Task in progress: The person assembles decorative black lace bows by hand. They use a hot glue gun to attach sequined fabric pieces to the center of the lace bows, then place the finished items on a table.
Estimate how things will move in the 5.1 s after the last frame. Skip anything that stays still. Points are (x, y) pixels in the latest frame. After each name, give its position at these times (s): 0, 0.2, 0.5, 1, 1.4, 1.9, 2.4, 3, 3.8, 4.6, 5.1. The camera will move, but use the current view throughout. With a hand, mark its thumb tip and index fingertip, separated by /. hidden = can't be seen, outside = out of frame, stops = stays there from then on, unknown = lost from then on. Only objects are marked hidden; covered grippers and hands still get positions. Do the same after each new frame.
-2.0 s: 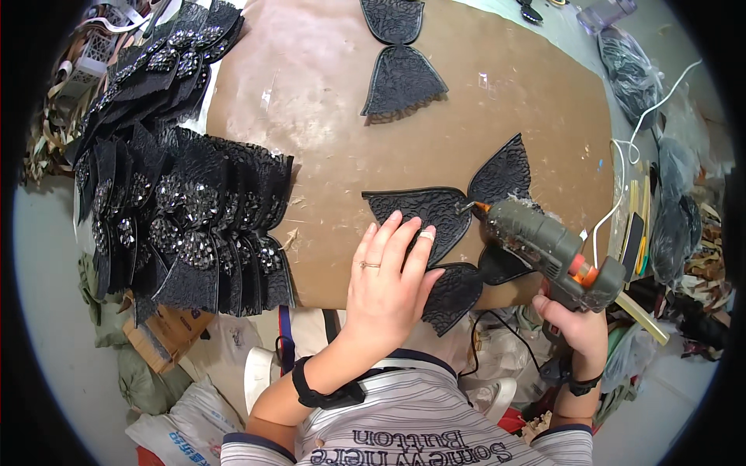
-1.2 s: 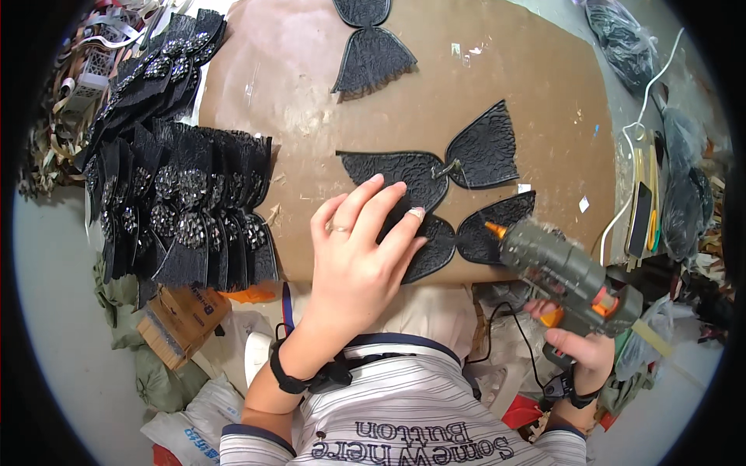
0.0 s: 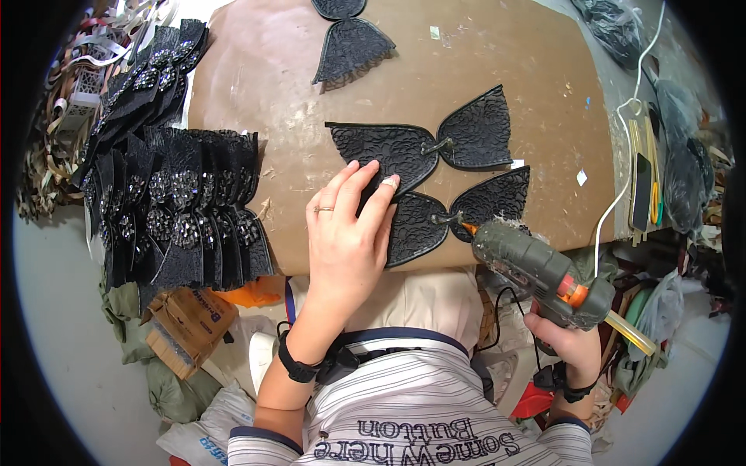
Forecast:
hot glue gun: (536, 270) (579, 232) (592, 120) (586, 120) stops
small sequined black bow: outside outside outside outside outside (481, 256) (440, 146) (436, 149) (438, 148) (437, 148) (434, 142)
small sequined black bow: hidden hidden hidden hidden hidden hidden hidden hidden hidden (488, 3) (502, 34)
small sequined black bow: hidden hidden hidden hidden hidden hidden hidden hidden hidden outside (505, 30)
small sequined black bow: hidden hidden hidden hidden hidden hidden hidden hidden hidden (447, 2) (463, 22)
left hand: (384, 209)/(393, 178) (382, 211)/(388, 179) (387, 218)/(389, 180) (393, 225)/(390, 187) (389, 225)/(381, 186) (466, 273)/(465, 229) (424, 150)/(401, 118) (420, 156)/(393, 150) (441, 180)/(454, 141) (445, 181)/(456, 146) (423, 172)/(445, 138)
right hand: (532, 319)/(539, 306) (572, 286)/(569, 239) (600, 154)/(598, 162) outside outside (530, 253)/(522, 208) (462, 147)/(479, 119) (469, 154)/(488, 142) (484, 17)/outside outside (530, 41)/(520, 12)

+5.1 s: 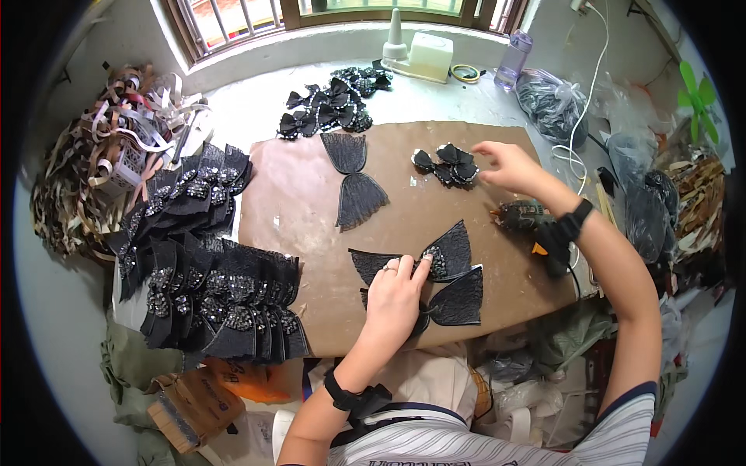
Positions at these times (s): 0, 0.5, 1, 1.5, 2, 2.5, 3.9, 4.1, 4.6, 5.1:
black lace bow: (428, 310) (428, 310) (428, 310) (428, 310) (428, 310) (425, 311) (435, 377) (436, 385) (431, 380) (418, 373)
small sequined black bow: (463, 170) (493, 197) (442, 351) (430, 311) (431, 310) (428, 311) (435, 377) (436, 385) (429, 381) (417, 373)
left hand: (412, 284)/(426, 259) (402, 294)/(394, 262) (430, 364)/(414, 339) (420, 318)/(400, 314) (421, 318)/(412, 311) (416, 319)/(422, 300) (438, 396)/(429, 392) (442, 401)/(426, 398) (437, 393)/(421, 393) (424, 386)/(420, 384)
right hand: (483, 171)/(475, 147) (509, 191)/(500, 192) (469, 354)/(463, 335) (443, 312)/(451, 303) (445, 309)/(461, 309) (469, 316)/(481, 320) (442, 372)/(444, 355) (442, 378)/(446, 366) (441, 370)/(447, 359) (455, 339)/(434, 346)

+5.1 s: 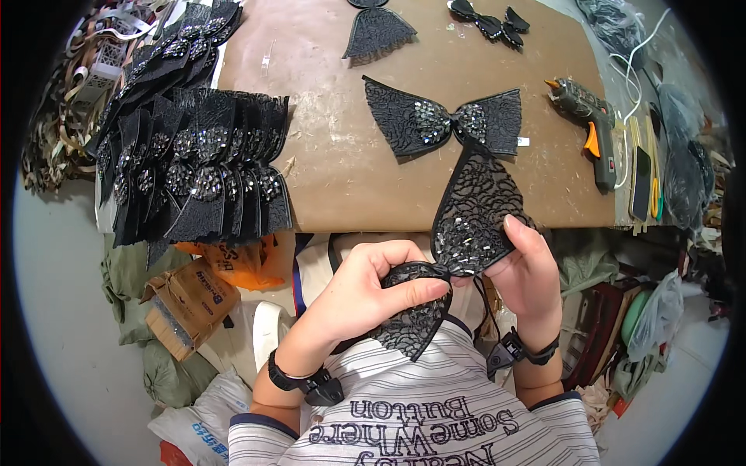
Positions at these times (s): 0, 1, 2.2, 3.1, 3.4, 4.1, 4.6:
black lace bow: (452, 121) (452, 121) (452, 121) (470, 207) (459, 239) (418, 257) (391, 250)
black lace bow: (444, 269) (448, 263) (199, 174) stops
small sequined black bow: (452, 121) (452, 121) (452, 121) (470, 207) (459, 239) (418, 257) (391, 250)
small sequined black bow: (444, 269) (446, 263) (199, 174) stops
left hand: (445, 289)/(438, 284) (451, 279)/(435, 282) (319, 132)/(316, 110) (455, 228)/(422, 206) (452, 263)/(430, 235) (422, 275)/(395, 254) (402, 264)/(394, 244)
right hand: (495, 226)/(465, 230) (451, 254)/(462, 242) (467, 223)/(455, 215) (483, 206)/(485, 172) (475, 233)/(477, 200) (430, 239)/(438, 216) (452, 186)/(420, 196)

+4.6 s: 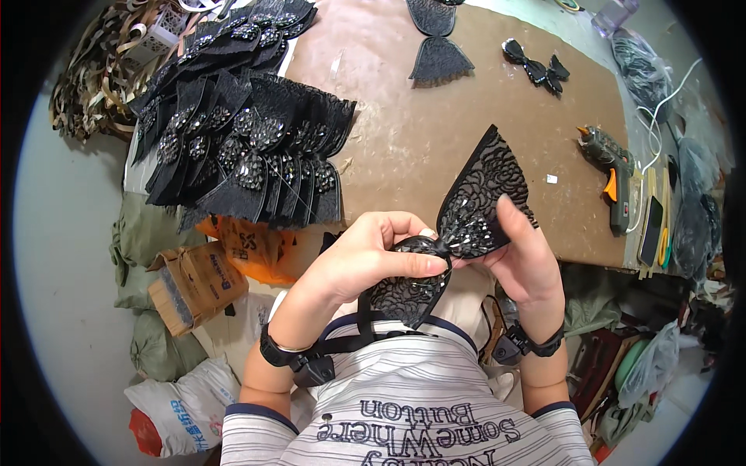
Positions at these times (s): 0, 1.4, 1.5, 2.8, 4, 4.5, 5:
hot glue gun: (607, 156) (607, 156) (607, 156) (607, 156) (610, 165) (608, 183) (547, 167)
black lace bow: (442, 247) (417, 277) (412, 276) (237, 140) stops
black lace bow: (435, 36) (435, 36) (435, 36) (439, 39) (500, 215) (500, 207) (500, 207)
small sequined black bow: (442, 247) (417, 277) (412, 276) (237, 140) stops
left hand: (444, 264)/(436, 248) (418, 284)/(409, 264) (412, 284)/(403, 264) (459, 107)/(446, 55) (477, 222)/(489, 178) (456, 194)/(457, 163) (454, 196)/(460, 167)
right hand: (495, 204)/(466, 209) (433, 268)/(438, 244) (425, 267)/(432, 241) (694, 186)/(695, 183) (613, 197)/(614, 198) (589, 257)/(588, 219) (540, 222)/(545, 206)

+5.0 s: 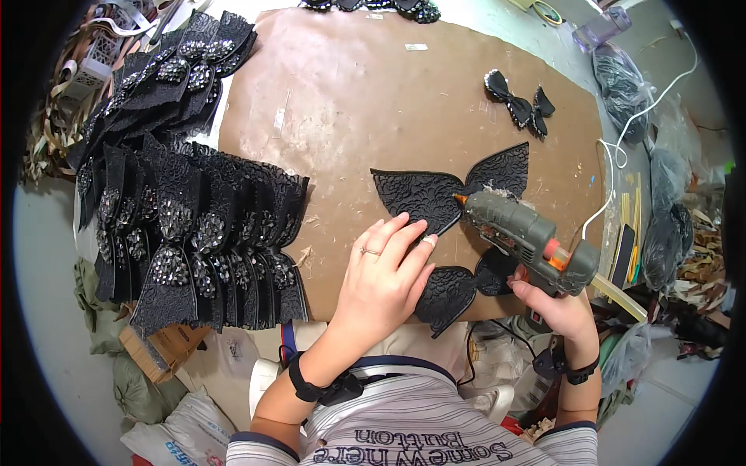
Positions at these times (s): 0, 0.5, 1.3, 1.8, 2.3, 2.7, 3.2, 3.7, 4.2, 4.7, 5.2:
hot glue gun: (530, 239) (545, 234) (558, 229) (537, 325) (529, 315) (542, 306) (565, 305) (593, 284) (614, 266) (604, 290) (626, 302)
left hand: (425, 268)/(432, 240) (424, 267)/(433, 240) (432, 268)/(446, 242) (432, 312)/(442, 299) (431, 311)/(440, 297) (437, 310)/(445, 297) (496, 344)/(505, 331) (565, 345)/(575, 312) (574, 318)/(568, 289) (595, 303)/(588, 294) (561, 281)/(563, 262)
right hand: (517, 290)/(521, 269) (533, 280)/(538, 270) (549, 278)/(546, 252) (527, 365)/(526, 333) (521, 353)/(523, 341) (532, 346)/(536, 334) (557, 349)/(554, 309) unknown

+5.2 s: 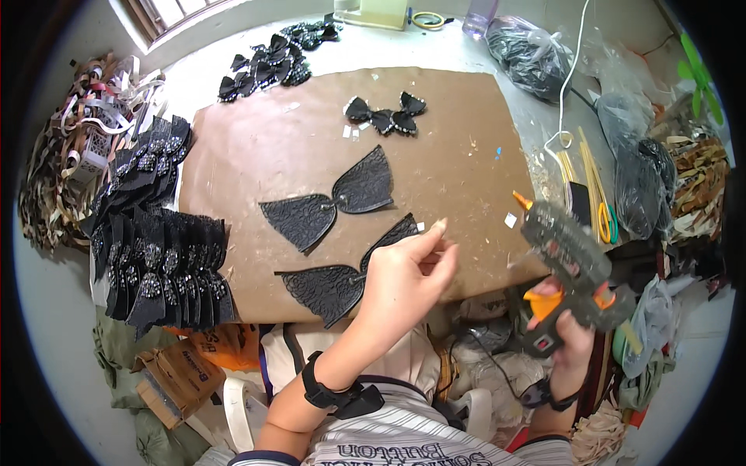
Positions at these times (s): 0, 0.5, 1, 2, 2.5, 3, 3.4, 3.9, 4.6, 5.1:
hot glue gun: (569, 259) (538, 200) (534, 163) (531, 163) (521, 168) (518, 158) stops
small sequined black bow: (408, 113) (408, 113) (408, 113) (408, 113) (408, 113) (408, 113) (405, 138) (339, 205) (336, 204) (333, 202)
left hand: (449, 256)/(451, 238) (469, 231)/(470, 218) (313, 278)/(320, 262) (288, 278)/(295, 268) (312, 294)/(318, 281) (303, 283)/(309, 271) (292, 245)/(294, 213) (328, 221)/(316, 207) (326, 225)/(328, 209) (334, 231)/(342, 200)
right hand: (561, 307)/(556, 264) (522, 241)/(527, 206) (538, 215)/(551, 205) (537, 199)/(547, 200) (517, 217)/(539, 193) (425, 152)/(434, 132) (432, 147)/(429, 148) (360, 201)/(368, 192) (358, 200)/(375, 190) (406, 126)/(388, 104)

